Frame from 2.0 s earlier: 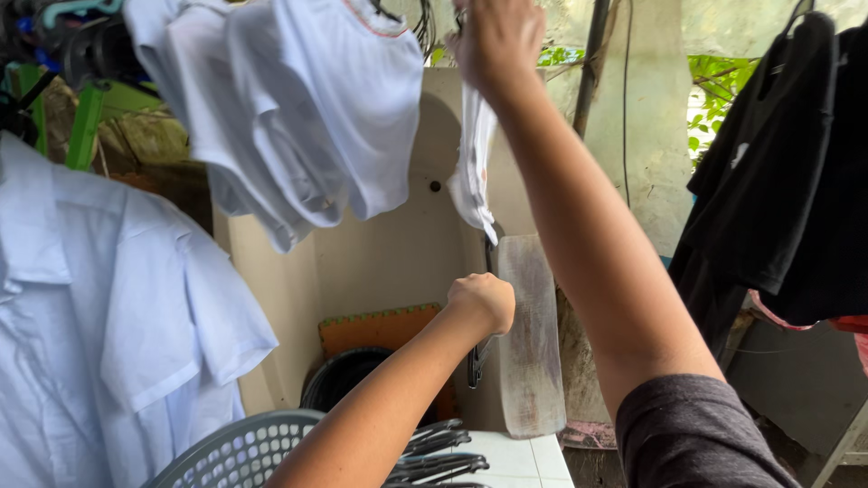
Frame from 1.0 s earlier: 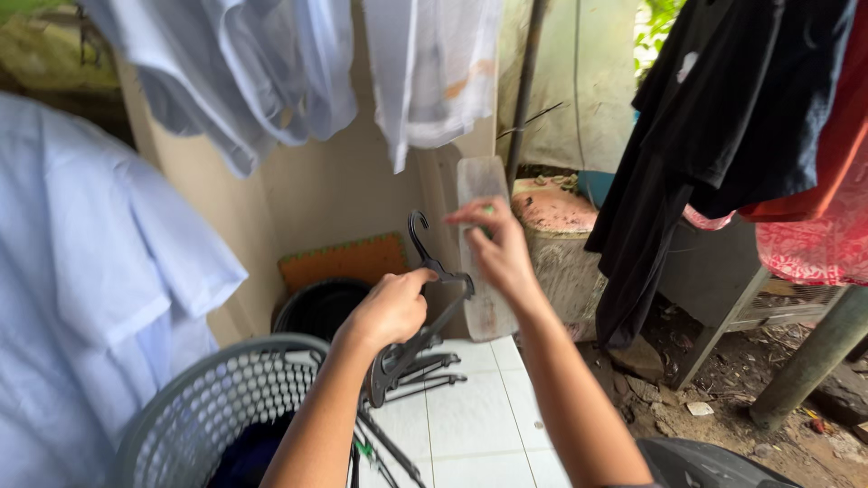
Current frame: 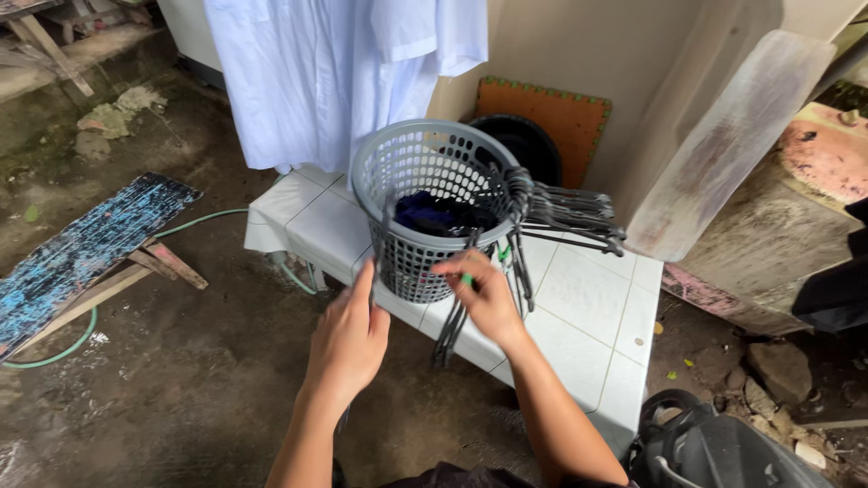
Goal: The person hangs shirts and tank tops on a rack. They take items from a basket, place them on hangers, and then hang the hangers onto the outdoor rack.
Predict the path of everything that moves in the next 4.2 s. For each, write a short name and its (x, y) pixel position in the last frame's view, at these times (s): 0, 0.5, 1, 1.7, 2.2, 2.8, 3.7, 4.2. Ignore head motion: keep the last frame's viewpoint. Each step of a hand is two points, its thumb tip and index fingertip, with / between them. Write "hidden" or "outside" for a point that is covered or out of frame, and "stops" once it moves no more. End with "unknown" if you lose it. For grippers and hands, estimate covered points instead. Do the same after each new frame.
black plastic hanger: (372, 291) (371, 336) (440, 300) (499, 260) hidden hidden hidden hidden
gray laundry basket: (434, 203) (434, 203) (434, 203) (416, 185) (418, 181) (425, 192) stops
dark blue T-shirt: (425, 213) (425, 213) (425, 213) (425, 213) (425, 213) (413, 224) (406, 151) (461, 156)
left hand: (374, 303)/(360, 250) (381, 317)/(381, 284) (436, 292)/(448, 300) (457, 231)/(469, 209) (447, 202)/(460, 186) (381, 155)/(394, 147) (407, 139)/(410, 134) (422, 145)/(435, 94)
right hand: (449, 281)/(434, 271) (359, 346)/(388, 347) (421, 319)/(433, 295) (502, 287)/(506, 267) (473, 207)/(481, 190) (413, 229)/(418, 215) (429, 129)/(435, 133) (471, 177)/(487, 172)

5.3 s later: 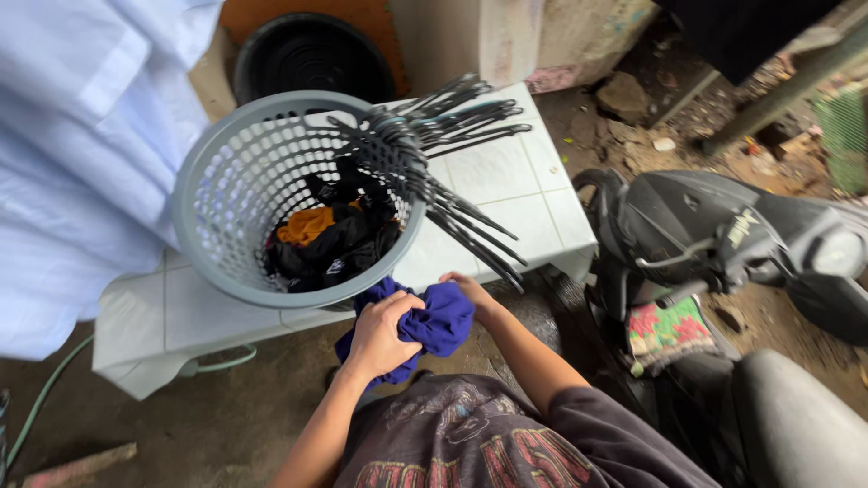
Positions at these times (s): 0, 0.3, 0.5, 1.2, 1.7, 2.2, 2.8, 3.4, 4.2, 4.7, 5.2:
dark blue T-shirt: (420, 325) (405, 328) (407, 331) (330, 409) outside (233, 487) outside outside (217, 477) outside outside
left hand: (419, 343)/(420, 309) (406, 339)/(399, 310) (405, 342)/(396, 311) (303, 393)/(304, 371) (227, 470)/(223, 439) (201, 413)/(204, 419) (245, 441)/(272, 413) outside/(209, 478) (114, 473)/(115, 480) outside outside
right hand: (439, 289)/(434, 279) (435, 253)/(435, 240) (426, 265)/(420, 257) (336, 367)/(333, 354) (266, 422)/(268, 403) (296, 424)/(299, 407) (325, 459)/(322, 414) outside/(267, 463) (238, 407)/(260, 402) (256, 445)/(226, 420) (269, 430)/(253, 430)

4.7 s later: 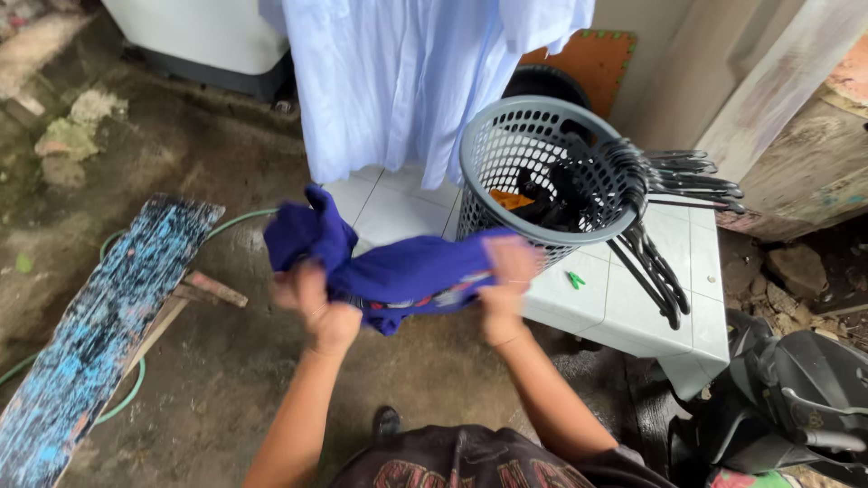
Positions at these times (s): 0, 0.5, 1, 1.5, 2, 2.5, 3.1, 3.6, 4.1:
dark blue T-shirt: (400, 271) (416, 294) (485, 324) (508, 338) (545, 311) (485, 289) (484, 346) (456, 322) (401, 271)
black plastic hanger: hidden hidden hidden (635, 256) (700, 273) (582, 282) (604, 260) (462, 273) (413, 205)
left hand: (342, 285)/(337, 259) (358, 263)/(353, 223) (460, 306)/(480, 281) (537, 296)/(548, 282) (540, 291)/(556, 274) (550, 284)/(545, 269) (553, 276)/(541, 273) (432, 283)/(416, 281) (375, 209)/(362, 203)
right hand: (482, 276)/(486, 243) (487, 277)/(482, 268) (530, 310)/(526, 289) (641, 269)/(647, 255) (752, 296)/(747, 285) (627, 299)/(622, 285) (507, 318)/(500, 309) (569, 288)/(542, 264) (489, 213)/(497, 194)

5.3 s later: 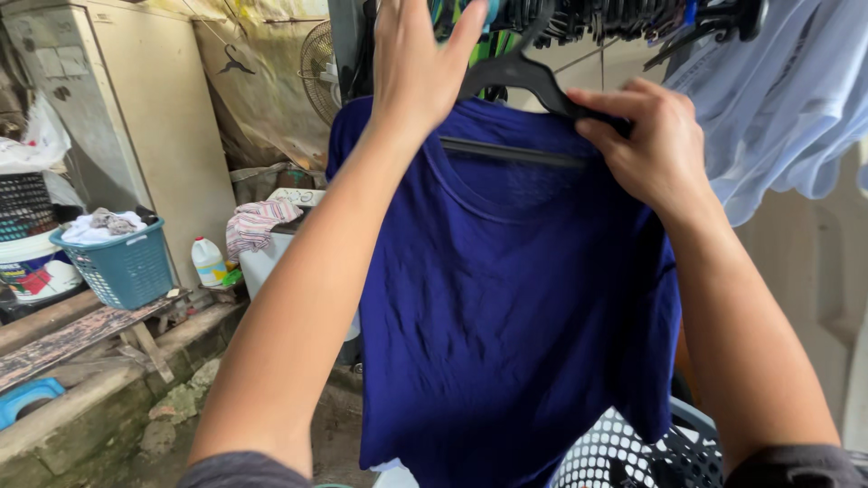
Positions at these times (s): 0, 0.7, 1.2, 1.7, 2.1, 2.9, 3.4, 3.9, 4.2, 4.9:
gray laundry basket: (637, 447) (637, 447) (637, 447) (637, 447) (648, 459) (662, 463) (658, 480) stops
dark blue T-shirt: (502, 298) (476, 309) (470, 332) (458, 299) stops
black plastic hanger: (509, 81) (466, 122) (486, 150) hidden hidden hidden hidden hidden hidden hidden
orange tank top: (612, 475) (612, 475) (612, 475) (612, 475) (612, 475) outside (688, 395) (649, 391) outside outside
left hand: (477, 7)/outside (463, 61)/(445, 64) (481, 130)/(460, 121) (531, 300)/(538, 284) (599, 432)/(610, 425) (614, 459)/(613, 446) (682, 471)/(627, 398) (587, 374)/(582, 348) outside/(531, 432) outside
right hand: (581, 127)/(574, 88) (540, 140)/(524, 114) (539, 193)/(525, 159) (545, 363)/(540, 333) outside/(627, 473) outside (721, 362)/(699, 349) (747, 383)/(706, 363) (627, 453)/(591, 412) outside

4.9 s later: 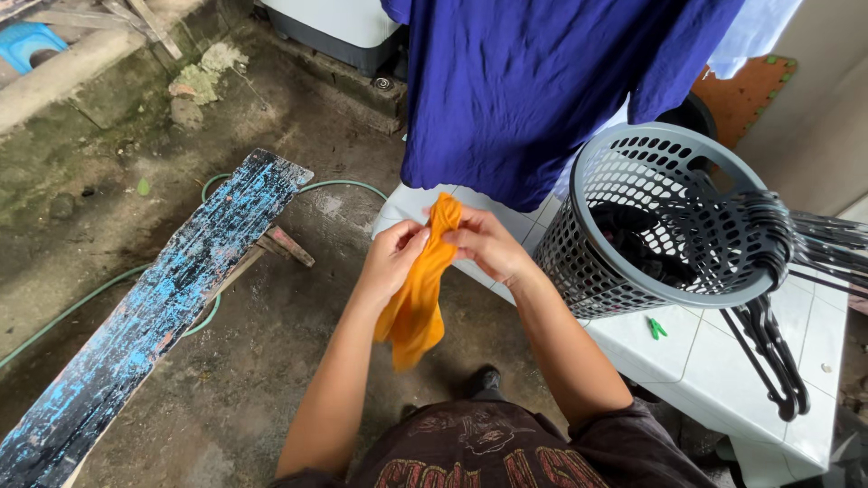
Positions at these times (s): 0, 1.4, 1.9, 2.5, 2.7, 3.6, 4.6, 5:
orange tank top: (420, 285) (414, 277) (431, 242) (374, 286) (419, 289) (659, 344) (684, 331) (648, 296)
black plastic hanger: hidden hidden hidden hidden hidden (737, 303) (860, 335) (685, 294)
left hand: (425, 230)/(430, 234) (407, 252)/(403, 247) (321, 220)/(317, 197) (351, 282)/(343, 246) (375, 262)/(372, 223) (654, 318)/(683, 292) (657, 293)/(681, 274) (625, 295)/(644, 256)
right hand: (445, 237)/(429, 216) (426, 202)/(404, 201) (501, 181)/(491, 180) (485, 269)/(484, 266) (502, 256)/(501, 258) (734, 315)/(748, 302) outside (731, 321)/(731, 301)

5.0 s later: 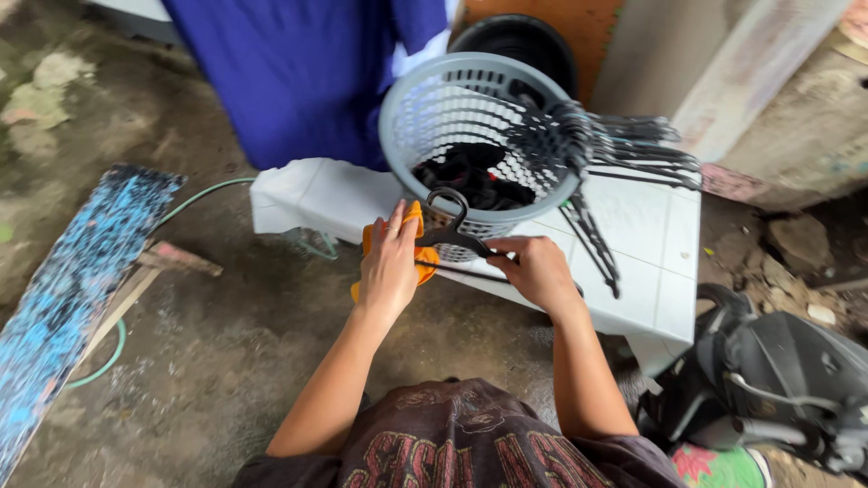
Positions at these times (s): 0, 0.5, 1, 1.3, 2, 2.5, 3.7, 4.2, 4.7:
orange tank top: (414, 255) (292, 298) (230, 336) (200, 319) (183, 281) (94, 288) (142, 104) outside outside
black plastic hanger: (450, 244) (303, 221) (173, 244) (173, 262) (153, 225) (113, 192) outside outside outside
left hand: (402, 258)/(411, 217) (277, 238)/(270, 240) (138, 268)/(133, 267) (93, 294)/(87, 292) (107, 250)/(101, 245) (3, 272)/outside outside outside outside
right hand: (490, 260)/(489, 241) (343, 266)/(350, 262) (291, 277)/(275, 272) (298, 233)/(276, 219) (224, 229)/(207, 201) (185, 191)/(187, 179) outside outside outside

